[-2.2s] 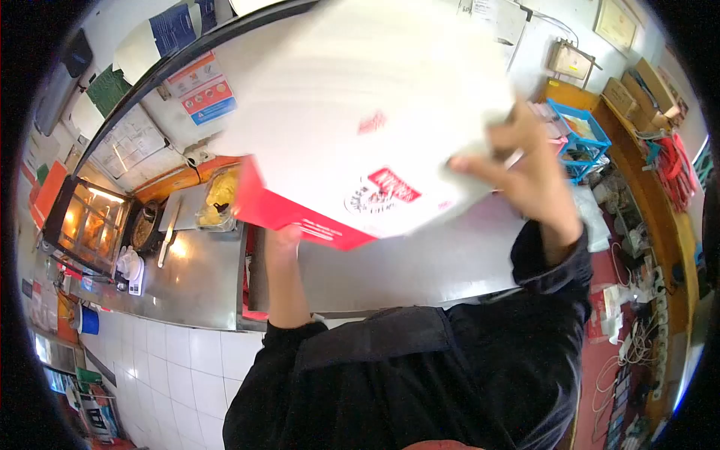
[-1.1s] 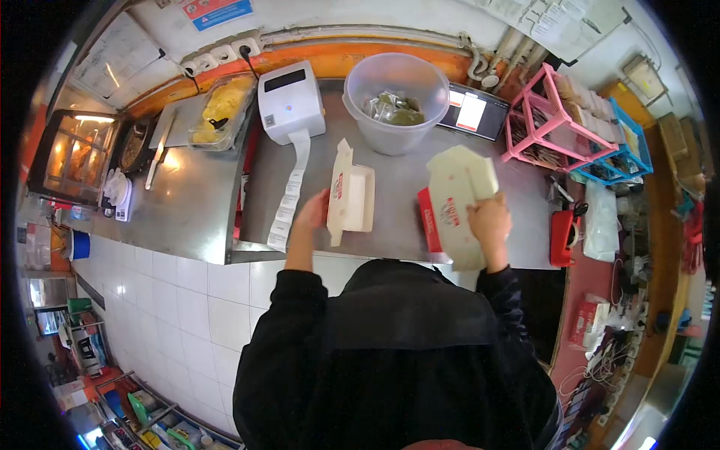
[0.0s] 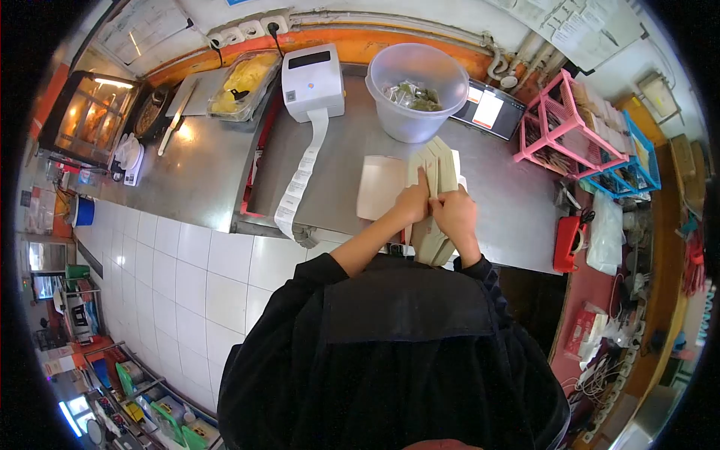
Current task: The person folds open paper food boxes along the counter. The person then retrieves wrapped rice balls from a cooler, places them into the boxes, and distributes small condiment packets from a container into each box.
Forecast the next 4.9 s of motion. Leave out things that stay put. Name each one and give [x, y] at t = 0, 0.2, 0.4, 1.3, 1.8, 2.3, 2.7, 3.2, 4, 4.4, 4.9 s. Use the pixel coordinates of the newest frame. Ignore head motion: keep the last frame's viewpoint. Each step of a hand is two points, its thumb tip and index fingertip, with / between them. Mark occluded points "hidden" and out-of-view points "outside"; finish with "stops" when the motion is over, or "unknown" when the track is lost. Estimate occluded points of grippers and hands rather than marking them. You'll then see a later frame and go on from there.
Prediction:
red and white paper food box: [379, 188] [379, 188] [335, 181] [337, 151] stops
red and white paper food box: [430, 202] [401, 197] [390, 191] [390, 167] stops
red and white paper food box: hidden hidden hidden [451, 216] [436, 201] [457, 179] stops
red and white paper food box: hidden hidden hidden hidden hidden [475, 213] [446, 202] [386, 191] stops
red and white paper food box: hidden hidden hidden hidden hidden hidden hidden [500, 217] [479, 209] [441, 196] [441, 196]
red and white paper food box: hidden hidden hidden hidden hidden hidden hidden hidden hidden [557, 211] [535, 198]
red and white paper food box: [443, 202] [468, 193] [496, 200] [468, 208] [489, 215] [483, 214] [557, 210] [514, 217] [541, 218] [530, 219] [578, 218]
left hand: [426, 203]/[416, 167] [392, 189]/[384, 154] [374, 181]/[366, 145] [435, 207]/[431, 173] [426, 179]/[413, 141] [465, 213]/[460, 181] [435, 195]/[425, 162] [510, 214]/[495, 184] [482, 201]/[468, 167] [525, 222]/[512, 190] [488, 208]/[483, 174]
right hand: [434, 199]/[440, 201] [475, 193]/[483, 195] [505, 198]/[512, 200] [469, 209]/[471, 210] [491, 211]/[493, 213] [483, 215]/[484, 181] [571, 229]/[587, 185] [516, 213]/[529, 187] [546, 214]/[544, 203] [527, 215]/[523, 206] [585, 227]/[583, 214]

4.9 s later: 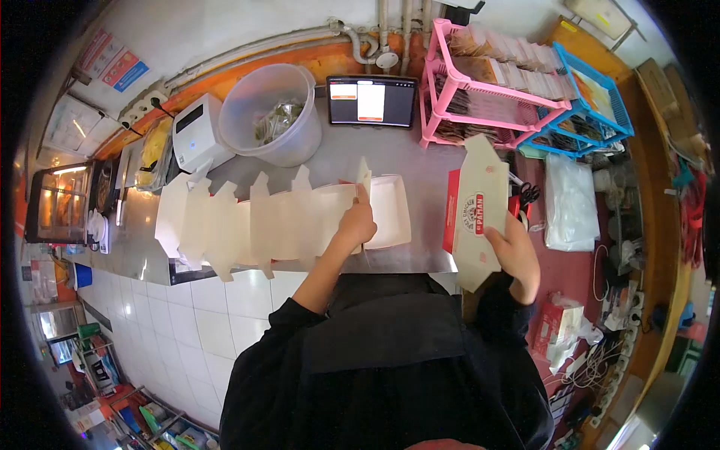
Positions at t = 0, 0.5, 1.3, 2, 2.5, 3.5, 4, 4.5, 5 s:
red and white paper food box: [382, 211] [369, 204] [369, 204] [360, 210] [367, 207] [383, 205] stops
red and white paper food box: [476, 214] [429, 211] [416, 209] stops
red and white paper food box: [484, 214] [445, 214] [466, 225] [455, 233] hidden hidden hidden hidden hidden
left hand: [366, 223]/[354, 185] [424, 215]/[403, 177] [401, 212]/[386, 177] [384, 234]/[383, 224] [391, 246]/[386, 237] [345, 224]/[339, 211] [352, 230]/[344, 216] [355, 229]/[346, 215] [348, 229]/[338, 215]
right hand: [485, 228]/[483, 208] [429, 216]/[423, 210] [464, 229]/[468, 220] [372, 162]/[372, 163] [368, 175]/[366, 175] [339, 182]/[338, 182] [346, 183]/[336, 185] [340, 184]/[338, 184] [328, 186]/[330, 184]

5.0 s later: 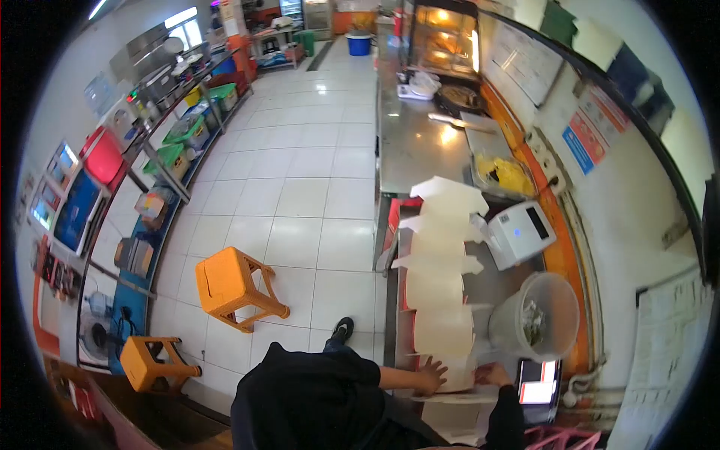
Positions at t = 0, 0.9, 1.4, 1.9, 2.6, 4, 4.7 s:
red and white paper food box: [440, 236] [440, 236] [440, 236] [440, 236] [440, 236] [437, 253] [437, 252]
red and white paper food box: [435, 280] [435, 280] [435, 280] [432, 298] [429, 299] [434, 288] [434, 288]
left hand: [435, 390]/[445, 377] [436, 347]/[442, 341] [434, 330]/[442, 328] [431, 301]/[432, 301] [430, 306]/[435, 302] [430, 268]/[436, 269] [434, 270]/[437, 270]
right hand: [476, 373]/[475, 372] [469, 338]/[468, 340] [483, 316]/[489, 319] [461, 311]/[457, 308] [461, 301]/[462, 299] [464, 269]/[462, 271] [506, 271]/[509, 265]

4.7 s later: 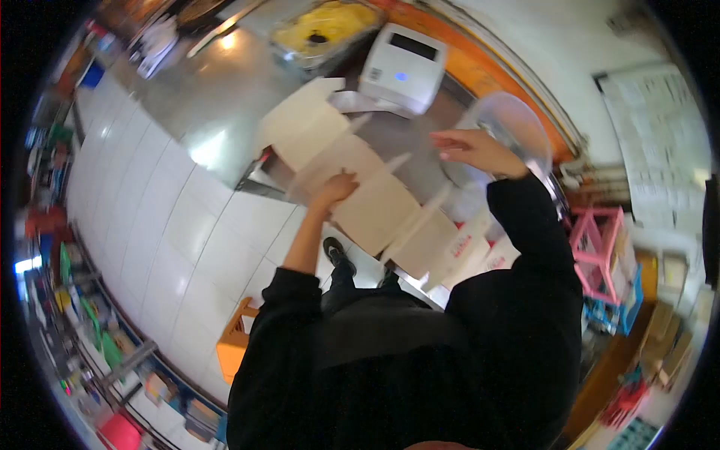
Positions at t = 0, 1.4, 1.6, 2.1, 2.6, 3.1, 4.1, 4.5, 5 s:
red and white paper food box: [377, 210] [391, 185] [386, 179] [377, 193] [377, 193] hidden hidden hidden hidden
left hand: [354, 188]/[355, 180] [418, 219]/[415, 205] [417, 217]/[413, 203] [358, 252]/[350, 231] [201, 295]/[196, 291] [114, 225]/[122, 237] [69, 95]/[66, 91] unknown
right hand: [445, 156]/[436, 137] [504, 295]/[502, 288] [501, 295]/[500, 287] [522, 288]/[524, 280] [528, 214]/[535, 194] [158, 116]/[158, 106] [93, 94]/[94, 92] [88, 65]/[90, 62] unknown

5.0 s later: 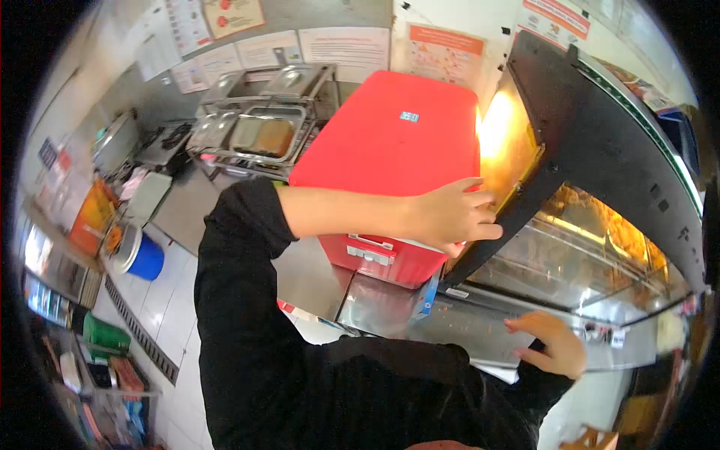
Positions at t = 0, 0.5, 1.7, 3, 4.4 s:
red cooler lid with white underside: [394, 152] [283, 95] [276, 92] stops
large bunch of white wrapped rice balls: hidden [344, 152] [352, 148] [265, 223] [279, 287]
left hand: [459, 246]/[491, 228] [234, 14]/outside [256, 207]/[248, 194] [244, 240]/[274, 209] [291, 289]/[311, 273]
right hand: [516, 355]/[511, 324] [411, 447]/[386, 427] [353, 145]/[366, 133] [369, 132]/[381, 141] [302, 205]/[263, 168]

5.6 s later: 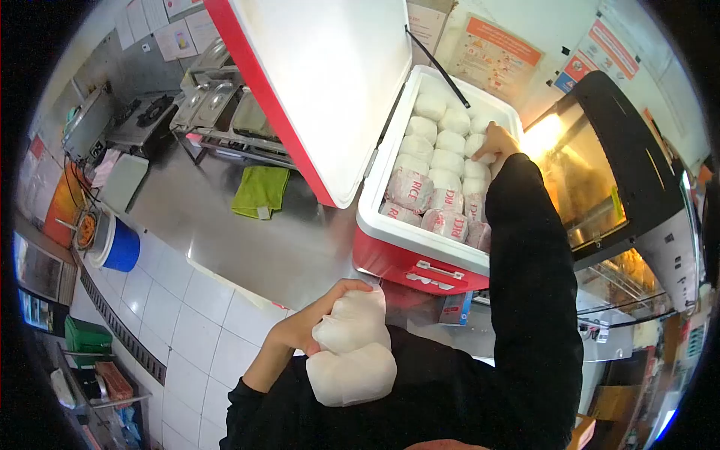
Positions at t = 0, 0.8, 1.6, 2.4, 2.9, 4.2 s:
large bunch of white wrapped rice balls: [352, 346] [351, 326] [383, 354] [555, 447] [621, 414] [659, 371]
small bunch of white wrapped rice balls: [480, 142] [480, 135] [494, 95] [588, 423] [614, 398] [649, 367]
left hand: [321, 362]/[370, 289] [327, 328]/[364, 272] [403, 343]/[419, 316] [570, 441]/[566, 429] [629, 410]/[622, 409] [661, 370]/[659, 368]
right hand: [474, 154]/[490, 143] [481, 143]/[485, 126] [483, 113]/[494, 78] [584, 436]/[593, 413] [612, 408]/[617, 393] [648, 373]/[649, 365]

